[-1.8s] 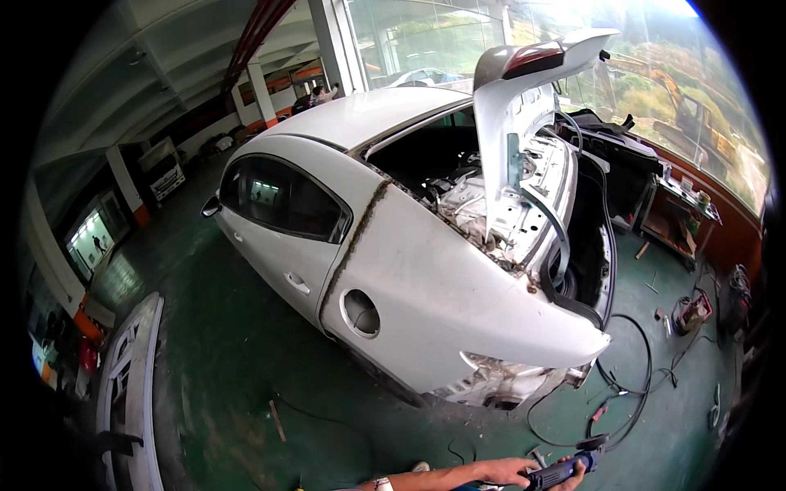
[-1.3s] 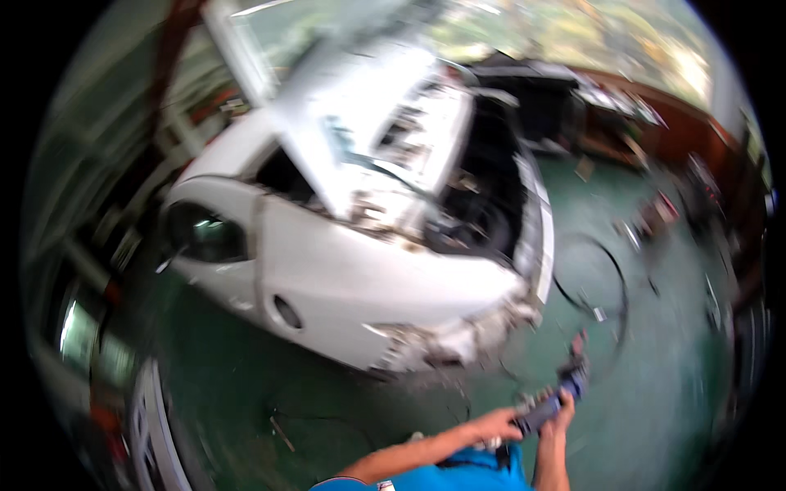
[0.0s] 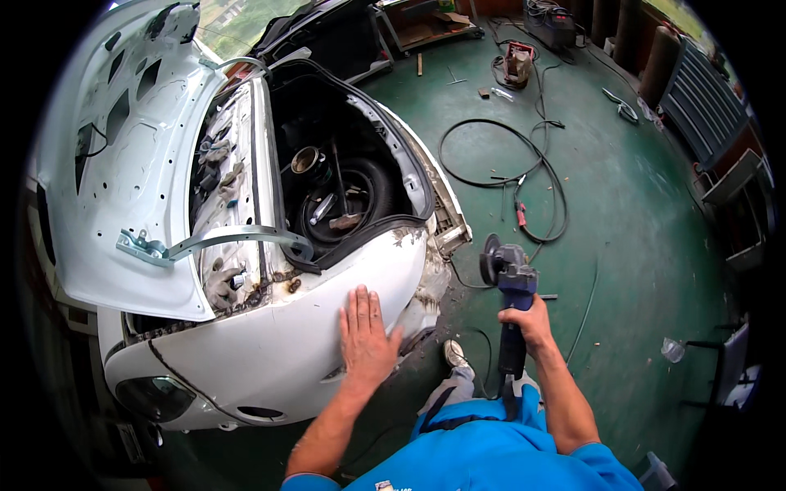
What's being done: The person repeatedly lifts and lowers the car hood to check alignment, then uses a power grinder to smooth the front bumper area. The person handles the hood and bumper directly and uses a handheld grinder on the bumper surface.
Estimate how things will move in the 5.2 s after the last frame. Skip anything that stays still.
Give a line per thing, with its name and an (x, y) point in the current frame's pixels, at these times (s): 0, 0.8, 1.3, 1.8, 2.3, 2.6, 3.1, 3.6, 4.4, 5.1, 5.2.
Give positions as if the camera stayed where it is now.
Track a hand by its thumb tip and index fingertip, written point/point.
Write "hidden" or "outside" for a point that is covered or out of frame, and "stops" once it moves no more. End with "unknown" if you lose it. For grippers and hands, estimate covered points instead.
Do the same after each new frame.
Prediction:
blue and gray angle grinder: (516, 303) (463, 311) (463, 300) (460, 292) (461, 279) (461, 277) (467, 265) (469, 264) (469, 290) (467, 291) (462, 274)
left hand: (405, 332)/(379, 295) (468, 325)/(465, 314) (473, 308)/(470, 300) (472, 305)/(467, 294) (471, 293)/(468, 291) (472, 286)/(469, 284) (479, 275)/(479, 269) (481, 278)/(481, 273) (481, 300)/(484, 290) (482, 303)/(491, 293) (476, 294)/(489, 283)
right hand: (500, 314)/(509, 297) (458, 329)/(464, 300) (459, 315)/(462, 289) (461, 314)/(466, 291) (458, 305)/(460, 287) (460, 300)/(461, 283) (467, 286)/(473, 269) (469, 291)/(474, 267) (465, 313)/(472, 277) (471, 317)/(486, 285) (470, 308)/(488, 279)

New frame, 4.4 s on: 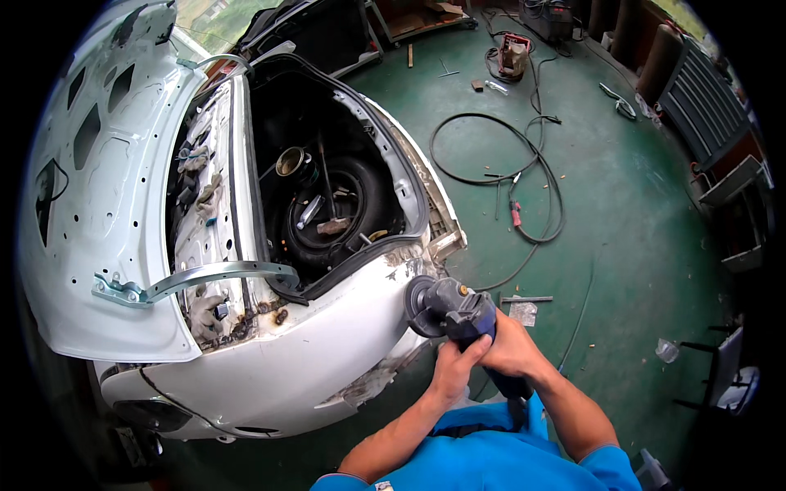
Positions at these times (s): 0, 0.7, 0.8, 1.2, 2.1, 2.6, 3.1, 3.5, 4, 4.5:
blue and gray angle grinder: (472, 320) (470, 324) (465, 307) (472, 318) (477, 308) (482, 313) (474, 316) (456, 297) (435, 308) (445, 311)
left hand: (485, 335)/(487, 319) (486, 342)/(495, 325) (481, 334)/(493, 317) (487, 339)/(500, 321) (482, 321)/(503, 318) (484, 323)/(506, 328) (487, 337)/(508, 322) (471, 328)/(491, 299) (452, 336)/(477, 304) (458, 345)/(485, 310)
right hand: (467, 348)/(475, 304) (474, 353)/(490, 317) (472, 345)/(493, 312) (476, 352)/(500, 317) (475, 347)/(491, 310) (481, 349)/(481, 319) (481, 355)/(507, 323) (472, 339)/(485, 308) (460, 347)/(470, 316) (465, 353)/(479, 322)

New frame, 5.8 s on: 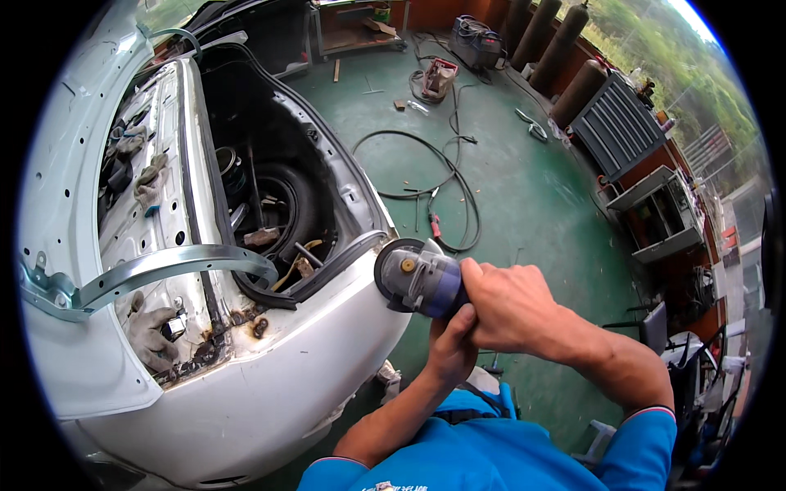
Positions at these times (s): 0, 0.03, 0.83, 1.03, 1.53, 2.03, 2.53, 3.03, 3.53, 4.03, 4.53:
blue and gray angle grinder: (442, 286) (447, 282) (473, 276) (472, 270) (463, 260) (461, 255) (464, 257) (460, 275) (462, 277) (469, 282) (474, 280)
left hand: (474, 299)/(483, 273) (477, 299)/(484, 272) (492, 294)/(504, 275) (494, 289)/(504, 271) (489, 278)/(501, 258) (490, 270)/(502, 248) (495, 276)/(505, 253) (488, 289)/(507, 271) (488, 293)/(500, 274) (483, 293)/(509, 285) (489, 295)/(515, 288)
right hand: (485, 306)/(490, 279) (487, 306)/(492, 279) (501, 312)/(510, 282) (502, 305)/(511, 277) (503, 288)/(503, 260) (503, 276)/(496, 245) (507, 281)/(500, 250) (506, 297)/(501, 266) (505, 306)/(506, 274) (498, 317)/(510, 282) (498, 321)/(514, 284)

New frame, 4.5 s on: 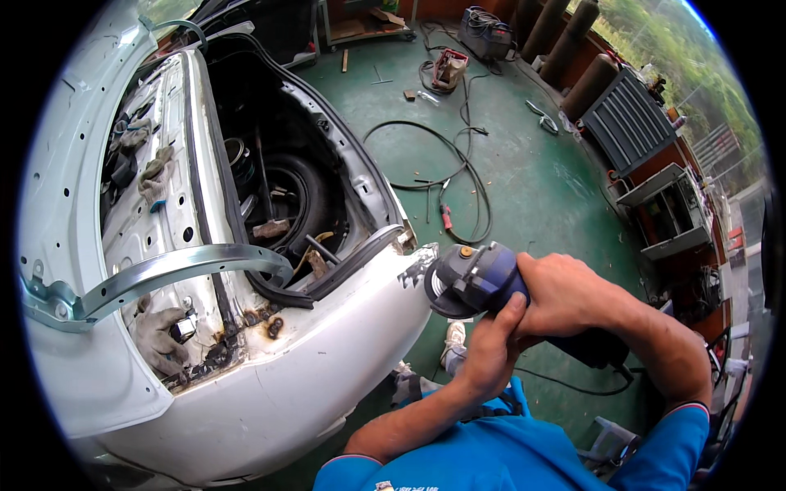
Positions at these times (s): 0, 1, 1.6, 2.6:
blue and gray angle grinder: (496, 281) (495, 286) (505, 295) (495, 294)
left hand: (513, 297)/(536, 289) (513, 299)/(524, 299) (526, 312)/(533, 305) (519, 306)/(516, 295)
right hand: (520, 323)/(535, 285) (509, 325)/(517, 290) (522, 335)/(532, 300) (520, 325)/(523, 292)

